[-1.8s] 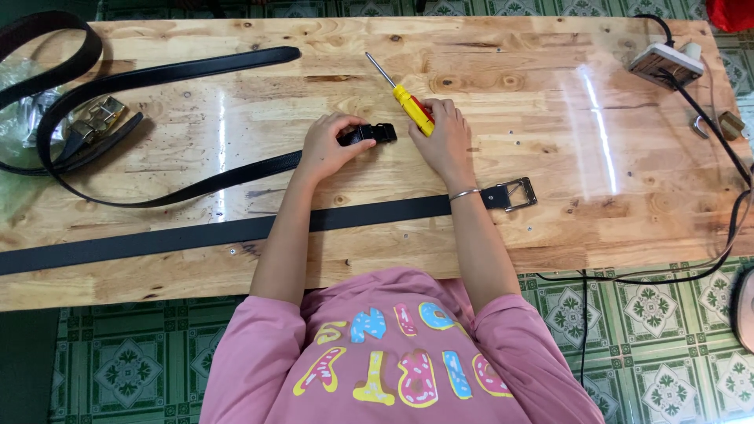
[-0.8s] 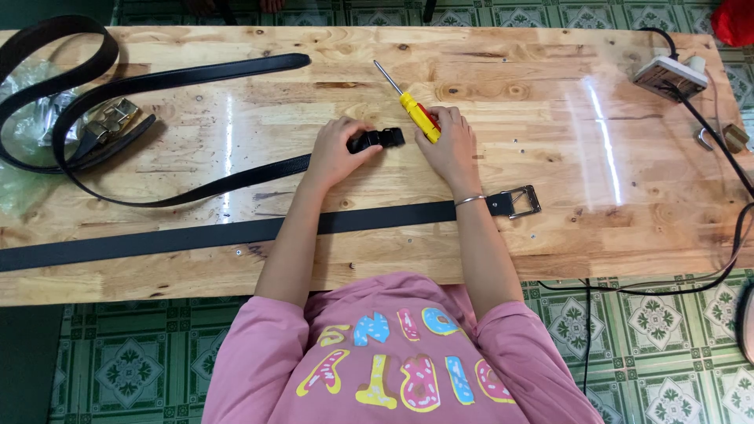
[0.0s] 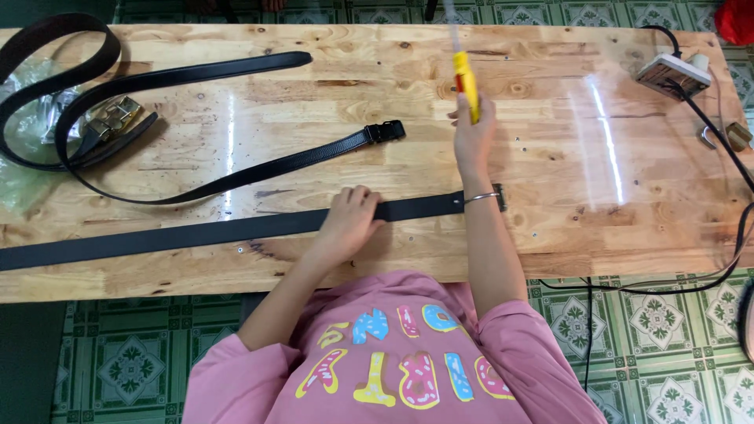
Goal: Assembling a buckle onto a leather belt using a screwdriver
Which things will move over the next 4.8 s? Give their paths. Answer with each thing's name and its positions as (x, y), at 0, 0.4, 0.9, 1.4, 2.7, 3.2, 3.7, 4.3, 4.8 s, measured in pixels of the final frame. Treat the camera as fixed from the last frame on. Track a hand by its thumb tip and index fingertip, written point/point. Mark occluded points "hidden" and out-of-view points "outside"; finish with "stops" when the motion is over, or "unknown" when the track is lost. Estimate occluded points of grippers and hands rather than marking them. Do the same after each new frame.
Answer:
yellow and red screwdriver: (463, 75) (515, 72) (486, 120) (446, 142) (465, 138) (451, 140) (425, 153) (464, 188) (435, 177)
matte black belt with metal pin buckle: (224, 231) (201, 230) (212, 226) (219, 223) (232, 222) (231, 223) (233, 226) (223, 220) (237, 215)
small silver screw: (457, 203) (400, 199) (401, 198) (401, 196) (406, 197) (406, 197) (408, 200) (403, 193) (403, 193)
left hand: (382, 225)/(379, 202) (327, 222)/(325, 198) (409, 209)/(398, 187) (412, 209)/(395, 188) (433, 210)/(412, 180) (434, 211)/(413, 181) (423, 212)/(405, 187) (418, 262)/(415, 228) (419, 260)/(404, 211)
right hand: (462, 97)/(474, 91) (506, 96)/(533, 86) (510, 117)/(508, 103) (462, 124)/(449, 116) (482, 114)/(473, 109) (455, 121)/(453, 114) (413, 157)/(422, 149) (448, 195)/(469, 170) (411, 182)/(435, 159)

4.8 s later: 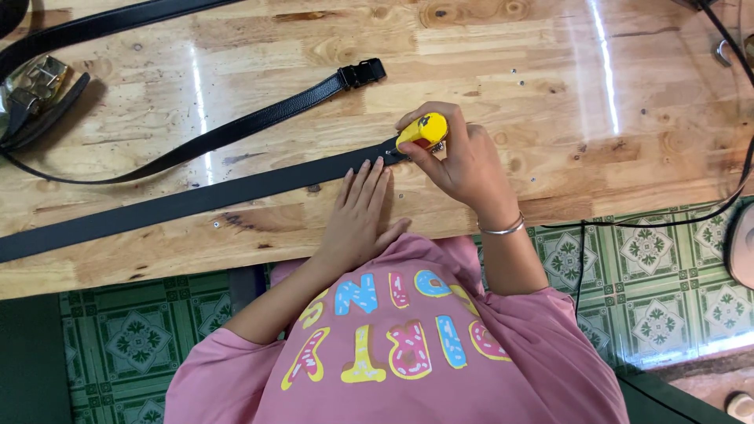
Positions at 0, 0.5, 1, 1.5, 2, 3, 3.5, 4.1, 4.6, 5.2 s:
left hand: (410, 222)/(389, 170) (385, 189)/(378, 153) (385, 189)/(378, 153) (385, 189)/(379, 152) (385, 189)/(377, 153) (385, 190)/(378, 154) (383, 179)/(377, 146) (386, 169)/(381, 145) stops
right hand: (393, 141)/(419, 111) (392, 148)/(415, 113) (400, 142)/(417, 113) (407, 139)/(404, 100) (396, 143)/(408, 114) (398, 138)/(406, 115) (442, 130)/(442, 92) (404, 127)/(418, 108) (400, 139)/(408, 108) (410, 123)/(429, 88)

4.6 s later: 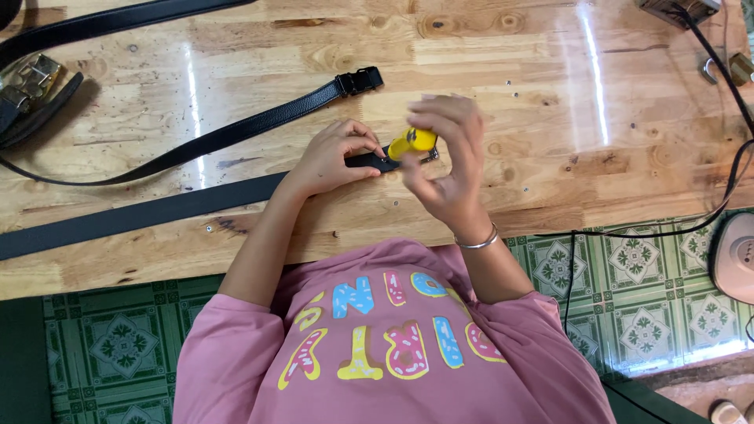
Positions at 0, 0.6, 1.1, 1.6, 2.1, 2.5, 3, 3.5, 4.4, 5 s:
right hand: (399, 149)/(408, 118) (409, 133)/(429, 100) (406, 137)/(421, 100) (401, 140)/(427, 114) (423, 140)/(416, 107) (418, 139)/(417, 117) (406, 136)/(433, 108) (423, 134)/(426, 108) (422, 134)/(429, 104) (403, 139)/(432, 109)

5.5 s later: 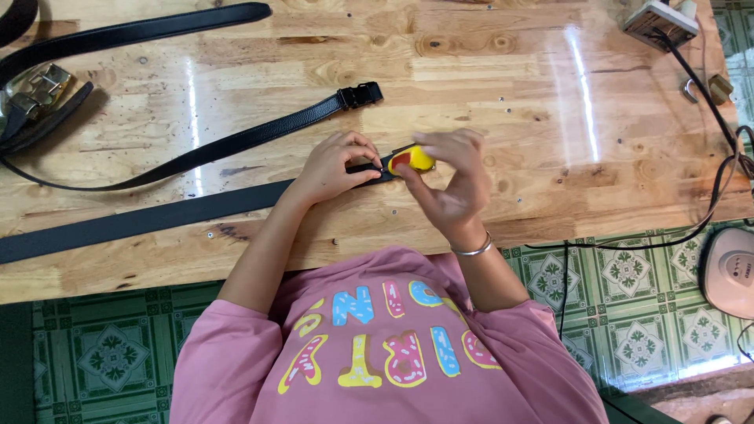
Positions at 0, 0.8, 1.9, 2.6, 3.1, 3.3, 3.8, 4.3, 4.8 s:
yellow and red screwdriver: (409, 161) (413, 155) (419, 142) (424, 142) (426, 135) (417, 141) (442, 133) (494, 94) (492, 98)
left hand: (378, 176)/(376, 165) (378, 174)/(377, 164) (382, 172)/(380, 166) (383, 173)/(380, 164) (384, 173)/(382, 163) (384, 172)/(382, 164) (384, 174)/(382, 163) (387, 173)/(382, 170) (366, 142)/(363, 138)
right hand: (392, 167)/(426, 153) (413, 163)/(412, 133) (417, 138)/(429, 108) (414, 139)/(434, 108) (410, 139)/(453, 108) (416, 150)/(430, 118) (450, 136)/(460, 95) (530, 85)/(529, 67) (525, 88)/(525, 74)

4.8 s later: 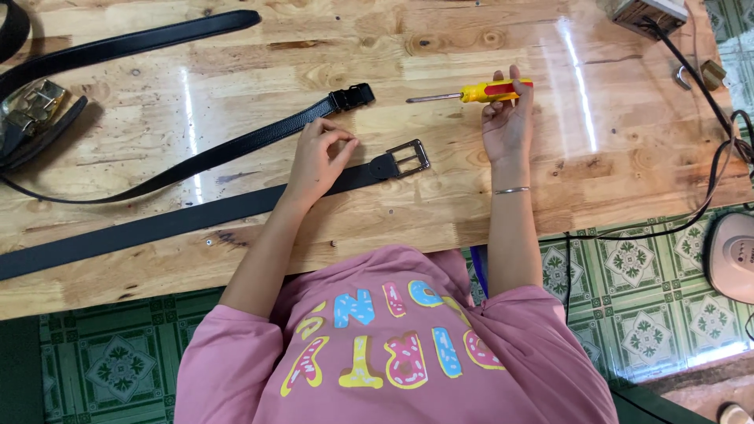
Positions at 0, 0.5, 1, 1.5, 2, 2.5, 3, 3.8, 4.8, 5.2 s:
yellow and red screwdriver: (482, 93) (481, 91) (451, 74) stops
left hand: (357, 143)/(354, 138) (357, 142)/(349, 138) (377, 166)/(370, 155) (385, 188)/(367, 161) (382, 184)/(367, 162) (376, 176)/(370, 153) (381, 183)/(372, 156) (380, 185)/(374, 159) stops
right hand: (514, 81)/(513, 68) (512, 80)/(523, 72) (462, 92)/(480, 74) (457, 102)/(471, 74) (457, 93)/(481, 66) (386, 189)/(373, 142) (394, 173)/(390, 150) (387, 169)/(388, 150) (391, 169)/(387, 143) (391, 168)/(387, 143)

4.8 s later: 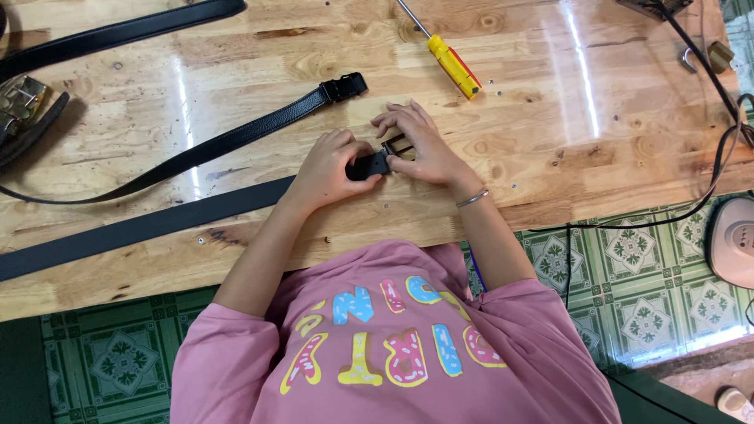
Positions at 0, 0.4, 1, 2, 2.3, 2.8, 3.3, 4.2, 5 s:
left hand: (380, 179)/(371, 153) (380, 183)/(372, 156) (380, 183)/(372, 161) (380, 178)/(365, 147) (352, 149)/(350, 136) (370, 150)/(373, 140) (365, 142)/(365, 120) (382, 168)/(374, 143) (380, 172)/(375, 143)
right hand: (386, 164)/(380, 137) (385, 162)/(380, 137) (390, 151)/(379, 140) (375, 161)/(373, 136) (375, 162)/(374, 140) (379, 156)/(378, 146) (372, 144)/(370, 139) (384, 156)/(382, 149) (379, 170)/(375, 161)

